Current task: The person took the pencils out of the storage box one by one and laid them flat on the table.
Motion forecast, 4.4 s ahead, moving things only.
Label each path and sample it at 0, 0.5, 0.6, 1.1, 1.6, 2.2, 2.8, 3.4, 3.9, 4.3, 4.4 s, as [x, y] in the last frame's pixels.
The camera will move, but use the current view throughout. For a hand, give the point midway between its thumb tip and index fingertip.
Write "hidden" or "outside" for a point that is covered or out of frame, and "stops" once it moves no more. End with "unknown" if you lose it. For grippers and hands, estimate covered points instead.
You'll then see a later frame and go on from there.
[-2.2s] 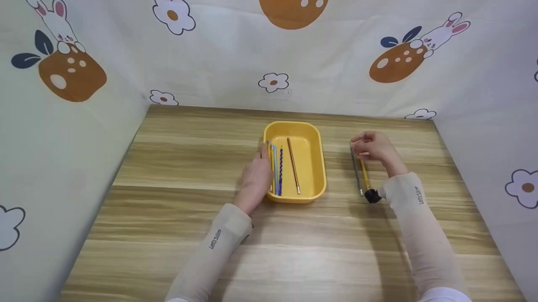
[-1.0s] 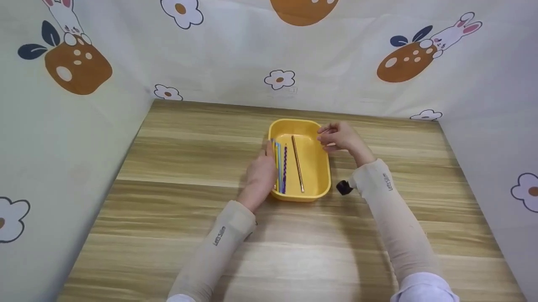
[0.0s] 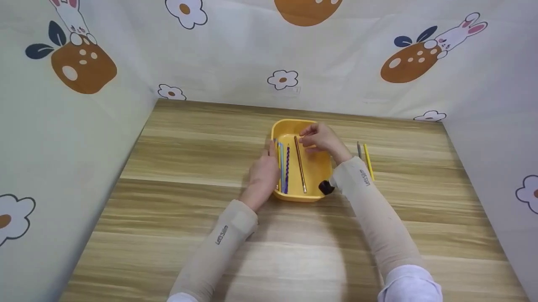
red pencil with eraser: [300, 164] [300, 164] [300, 164] [300, 164] [300, 164] [302, 164] [300, 161] [303, 157] [308, 152] [313, 150] [314, 150]
right hand: [297, 140] [294, 144] [294, 145] [294, 153] [295, 159] [298, 161] [294, 156] [297, 148] [302, 144] [307, 142] [308, 141]

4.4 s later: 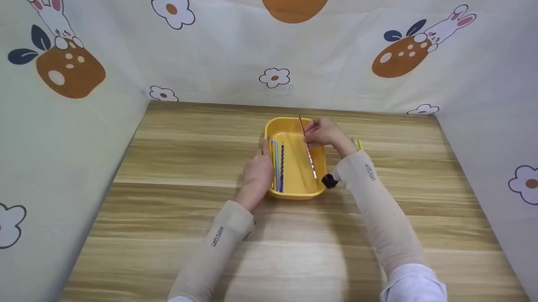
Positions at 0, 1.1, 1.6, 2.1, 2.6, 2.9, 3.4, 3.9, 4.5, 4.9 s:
red pencil with eraser: [308, 148] [332, 148] [349, 151] [364, 157] [371, 161] [371, 163] [372, 162] [372, 164] stops
left hand: [262, 152] [264, 152] [264, 154] [269, 156] [271, 165] stops
right hand: [302, 139] [326, 139] [345, 143] [360, 149] [366, 153] [368, 155] [368, 154] [369, 157] stops

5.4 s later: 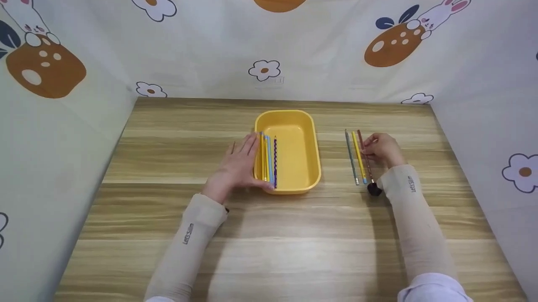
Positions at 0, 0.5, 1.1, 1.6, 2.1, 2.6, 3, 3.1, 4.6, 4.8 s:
right hand: [361, 152] [361, 152] [360, 152] [361, 153] [362, 150] [359, 146] [354, 142] [352, 141] [308, 132] [300, 131]

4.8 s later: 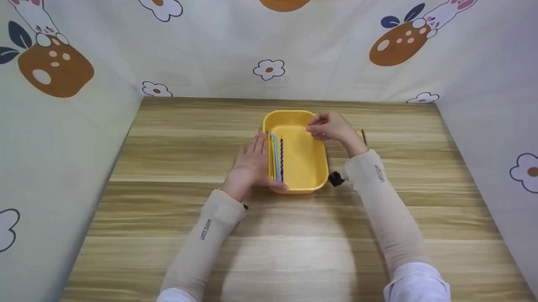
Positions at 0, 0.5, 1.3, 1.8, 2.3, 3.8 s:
purple patterned pencil: [282, 161] [282, 161] [282, 161] [282, 160] [287, 162] [290, 153]
right hand: [305, 130] [289, 130] [281, 141] [279, 149] [280, 149] [279, 139]

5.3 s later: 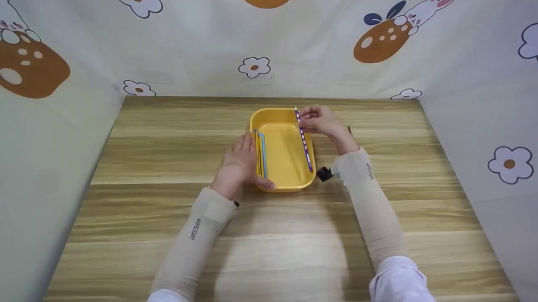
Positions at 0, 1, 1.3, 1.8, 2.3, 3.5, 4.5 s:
purple patterned pencil: [303, 140] [343, 139] [351, 142] [360, 146] [367, 149] [360, 152] [359, 151]
right hand: [295, 122] [338, 121] [347, 124] [356, 129] [362, 135] [355, 139] [351, 132]

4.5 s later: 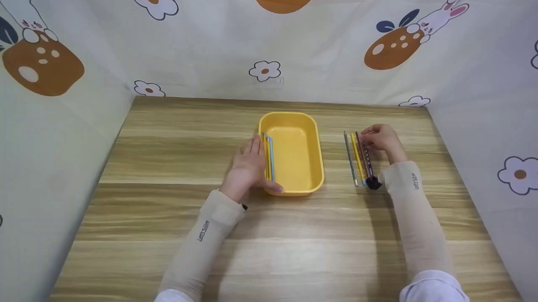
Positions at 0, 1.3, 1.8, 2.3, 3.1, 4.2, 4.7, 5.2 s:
right hand: [359, 138] [328, 126] [312, 125] [294, 127] [269, 136] [266, 153] stops

